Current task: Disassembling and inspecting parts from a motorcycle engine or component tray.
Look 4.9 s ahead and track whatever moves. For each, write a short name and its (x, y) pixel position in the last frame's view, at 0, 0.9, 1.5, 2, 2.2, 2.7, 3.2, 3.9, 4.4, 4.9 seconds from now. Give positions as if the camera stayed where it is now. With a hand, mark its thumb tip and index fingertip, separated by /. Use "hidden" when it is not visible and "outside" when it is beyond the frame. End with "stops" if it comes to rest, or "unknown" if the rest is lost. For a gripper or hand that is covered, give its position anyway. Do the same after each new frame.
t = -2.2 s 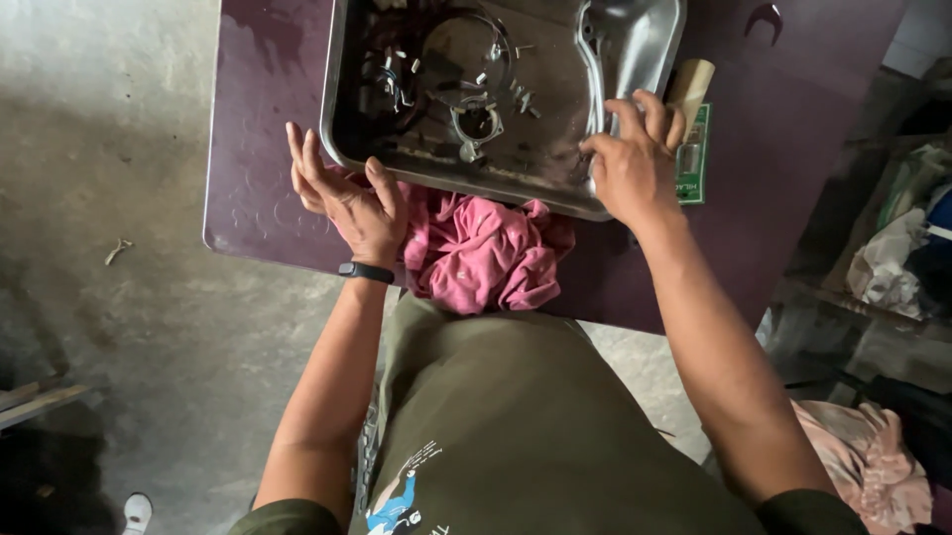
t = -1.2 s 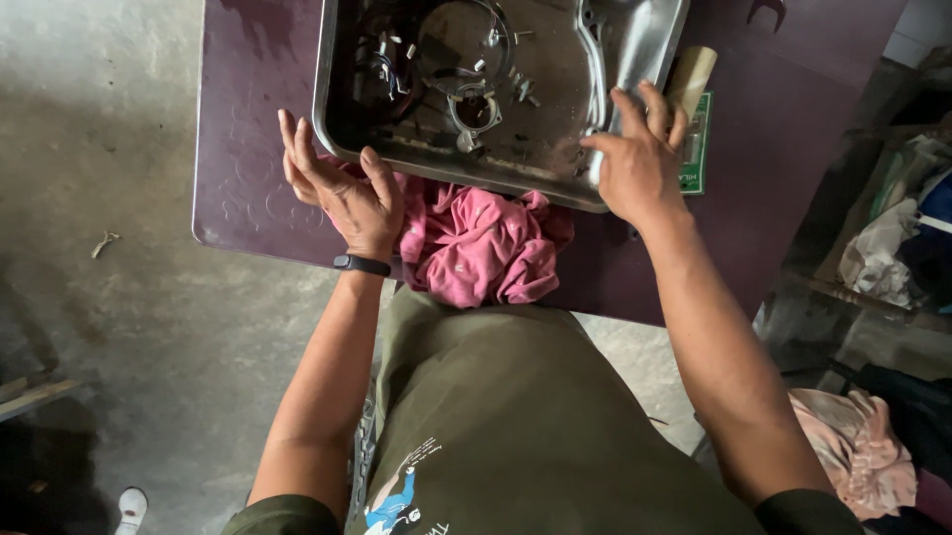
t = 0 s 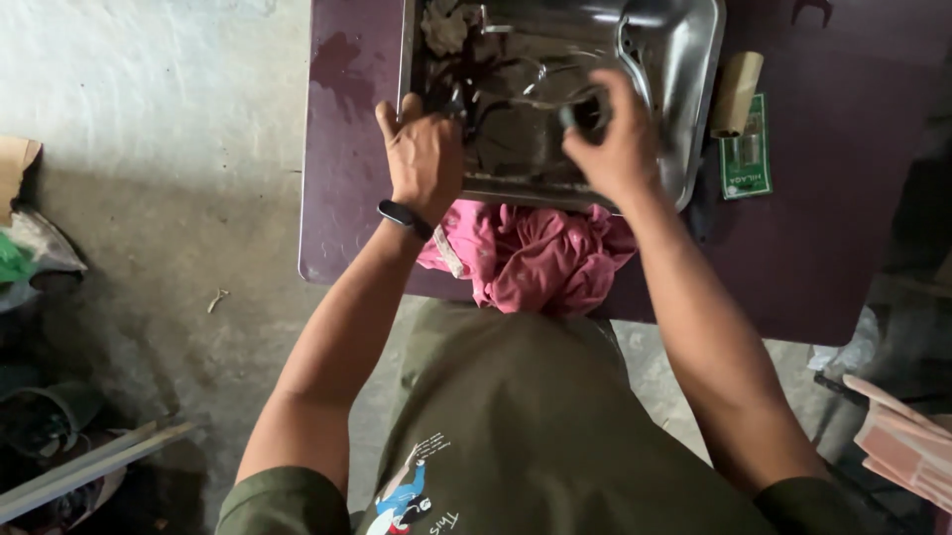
gray metal intake flange: (586, 114) (632, 119) stops
dark red hose bundle with white connectors: (464, 92) (500, 40) (492, 75) (487, 54) (485, 52) (480, 26) (470, 26) (495, 68) (493, 81) (493, 81)
thin black ring: (565, 82) (602, 88) stops
left hand: (450, 144)/(446, 148) outside (467, 99)/(459, 71) (447, 43)/(437, 32) (432, 39)/(423, 30) outside (395, 7)/outside (460, 111)/(469, 85) (471, 172)/(474, 149) (558, 192)/(560, 172)
right hand: (568, 140)/(593, 83) (622, 136)/(655, 84) (614, 136)/(665, 82) (613, 140)/(661, 87) (615, 140)/(662, 89) (614, 138)/(662, 88) (614, 139)/(656, 90) (628, 111)/(646, 83) (632, 81)/(645, 60) (673, 128)/(683, 111)

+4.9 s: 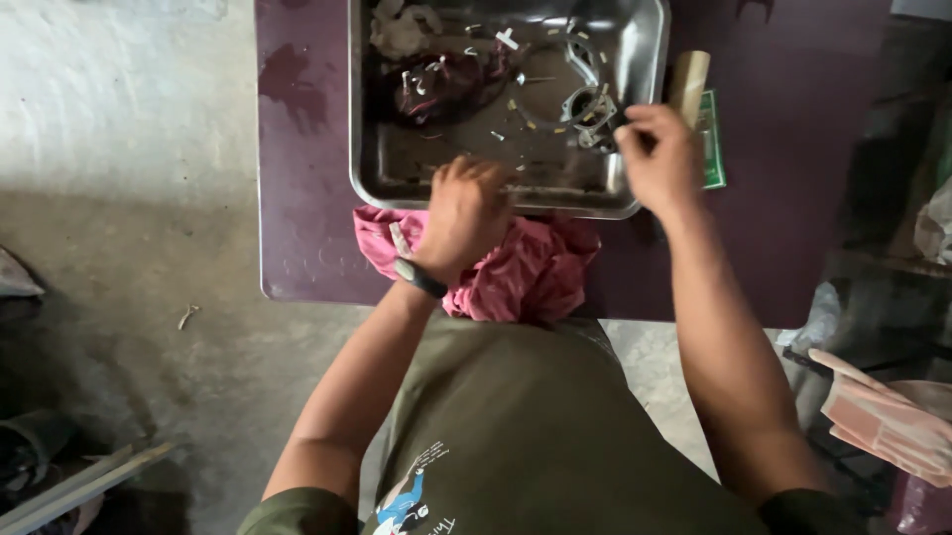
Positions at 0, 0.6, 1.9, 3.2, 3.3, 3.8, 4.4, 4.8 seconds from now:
gray metal intake flange: (591, 114) (589, 118) (577, 182) (556, 171) (557, 171) (562, 172) (581, 179) (569, 178)
left hand: (513, 196)/(514, 177) (572, 239)/(574, 216) (600, 206)/(574, 163) (573, 189)/(552, 152) (572, 196)/(555, 154) (578, 198)/(559, 153) (574, 200)/(574, 153) (581, 204)/(562, 156)
right hand: (624, 126)/(633, 109) (594, 149)/(602, 136) (627, 132)/(620, 101) (582, 168)/(580, 154) (579, 171)/(579, 157) (619, 139)/(606, 116) (599, 158)/(590, 143) (594, 182)/(587, 162)

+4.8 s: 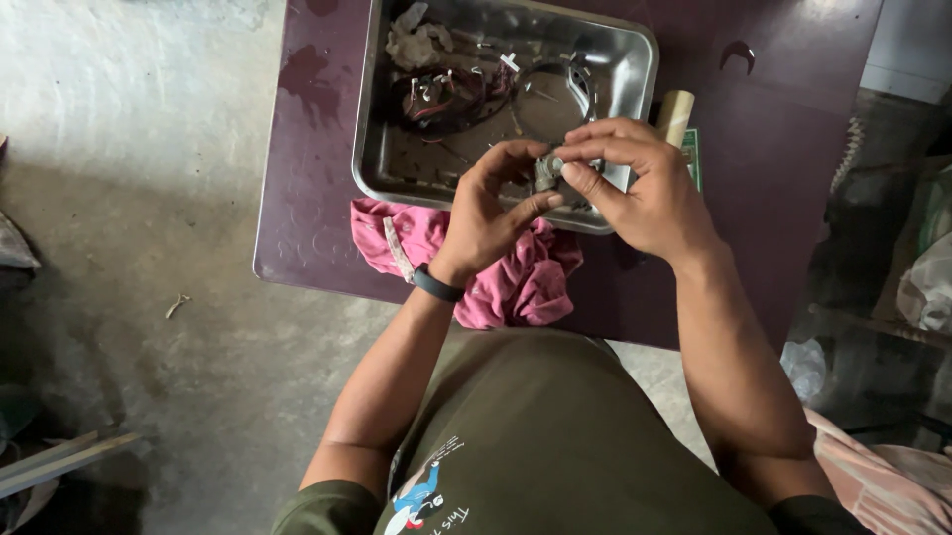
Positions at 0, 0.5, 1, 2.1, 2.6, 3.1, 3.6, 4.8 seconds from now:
gray metal intake flange: (546, 171) (543, 161) (503, 147) (365, 126) (384, 129) (455, 155) (503, 173) (519, 163)
left hand: (558, 200)/(543, 154) (551, 190)/(538, 153) (516, 174)/(502, 133) (378, 144)/(358, 112) (398, 145)/(381, 114) (475, 179)/(472, 148) (514, 193)/(517, 173) (540, 249)/(539, 230)
right hand: (566, 174)/(563, 157) (558, 176)/(554, 162) (522, 157)/(516, 141) (480, 180)/(487, 177) (485, 183)/(490, 179) (530, 187)/(528, 164) (555, 217)/(562, 191) (651, 169)/(703, 128)

